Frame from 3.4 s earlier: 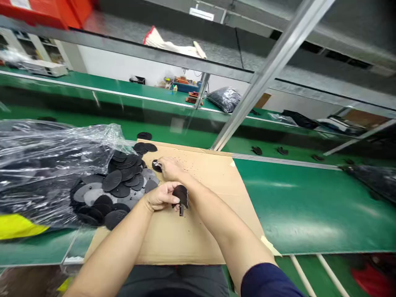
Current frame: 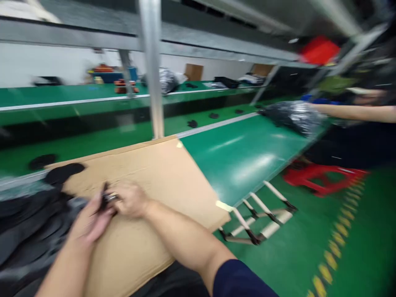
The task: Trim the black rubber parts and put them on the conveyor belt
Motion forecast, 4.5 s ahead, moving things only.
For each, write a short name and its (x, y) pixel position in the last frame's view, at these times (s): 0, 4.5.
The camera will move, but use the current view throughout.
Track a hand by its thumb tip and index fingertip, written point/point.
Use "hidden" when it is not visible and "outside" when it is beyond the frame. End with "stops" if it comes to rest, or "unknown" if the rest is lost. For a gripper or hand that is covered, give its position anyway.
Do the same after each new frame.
small metal pliers: (111, 197) (138, 174)
curved black rubber part with stem: (102, 198) (84, 150)
left hand: (105, 194)/(108, 190) (132, 192)/(132, 190)
right hand: (109, 204)/(102, 204) (127, 174)/(132, 171)

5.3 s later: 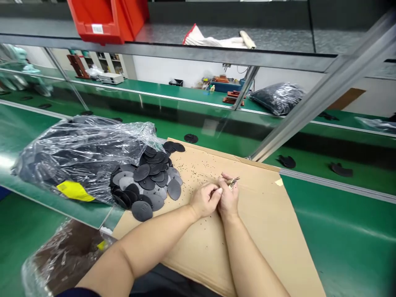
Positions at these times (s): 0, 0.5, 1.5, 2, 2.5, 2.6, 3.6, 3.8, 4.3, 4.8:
small metal pliers: (233, 181) (233, 181) (231, 181) (228, 182) (222, 183) (222, 183) (217, 184) stops
left hand: (220, 190)/(220, 194) (221, 190)/(219, 196) (217, 189)/(217, 197) (216, 187)/(217, 181) (224, 193)/(221, 182) (223, 192)/(221, 183) (222, 193)/(212, 173) (223, 193)/(216, 175) (222, 193)/(209, 170) (222, 194)/(211, 172)
right hand: (220, 178)/(224, 175) (219, 178)/(222, 175) (219, 178)/(220, 175) (217, 178)/(218, 176) (212, 181)/(214, 177) (212, 182)/(214, 177) (209, 179)/(210, 178) stops

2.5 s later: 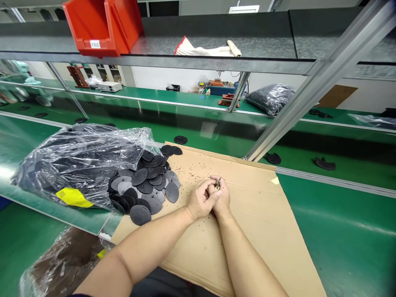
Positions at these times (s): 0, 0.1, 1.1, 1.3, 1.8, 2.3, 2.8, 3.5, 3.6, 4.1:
left hand: (220, 194)/(217, 182) (218, 192)/(217, 183) (218, 193)/(208, 175) (218, 193)/(211, 176) (218, 193)/(205, 172) (218, 194)/(207, 173) (217, 193)/(206, 172) (217, 193)/(208, 174) (217, 193)/(209, 175) (217, 193)/(210, 177)

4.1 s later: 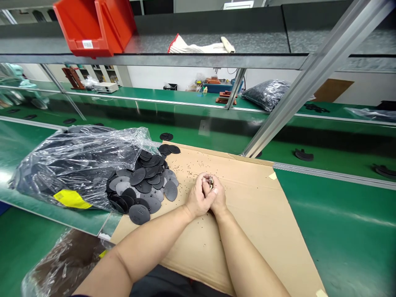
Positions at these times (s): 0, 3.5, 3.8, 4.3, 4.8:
small metal pliers: (210, 181) hidden hidden (221, 183) (217, 183)
curved black rubber part with stem: hidden (202, 182) (200, 182) (190, 175) (195, 174)
left hand: (215, 190)/(208, 174) (205, 180)/(206, 173) (208, 180)/(209, 171) (199, 171)/(197, 166) (197, 171)/(194, 168)

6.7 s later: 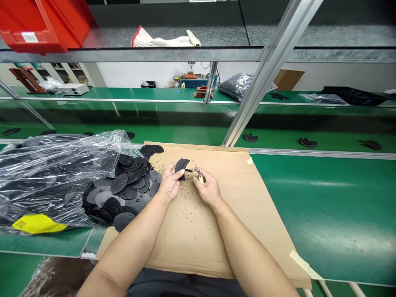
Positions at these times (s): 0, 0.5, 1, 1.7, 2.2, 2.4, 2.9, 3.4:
small metal pliers: (199, 175) (196, 177) (192, 180) (188, 184) stops
curved black rubber part with stem: (181, 167) (178, 163) (176, 172) (178, 176) stops
left hand: (184, 170)/(177, 162) (179, 166)/(175, 165) (177, 166)/(178, 165) (182, 169)/(183, 168) stops
right hand: (194, 177)/(194, 169) (193, 181)/(190, 172) (190, 183)/(186, 175) (189, 187)/(184, 179) (188, 188)/(183, 179) (188, 188)/(183, 180) (189, 188)/(183, 181) (194, 189)/(185, 182)

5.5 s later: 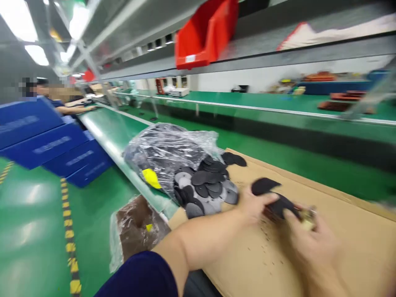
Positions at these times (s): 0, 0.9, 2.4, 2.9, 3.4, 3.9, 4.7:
small metal pliers: (308, 218) (323, 225) (313, 229) (300, 229) (303, 228) (342, 235) (355, 245)
curved black rubber part with stem: (265, 186) (287, 206) (283, 206) (289, 209) (290, 210) (274, 176) (300, 160)
flat black oval pad: (283, 206) (287, 210) (285, 208) (285, 209) (285, 209) (269, 175) hidden
curved black rubber part with stem: outside outside outside outside outside outside (365, 191)
left hand: (279, 196)/(269, 185) (295, 215)/(290, 203) (283, 204)/(277, 196) (287, 204)/(282, 202) (286, 204)/(283, 200) (273, 175)/(268, 163) (374, 190)/(359, 172)
right hand: (284, 213)/(285, 205) (299, 212)/(300, 214) (296, 217)/(290, 209) (290, 221)/(283, 211) (287, 217)/(286, 210) (324, 221)/(321, 216) (344, 230)/(332, 226)

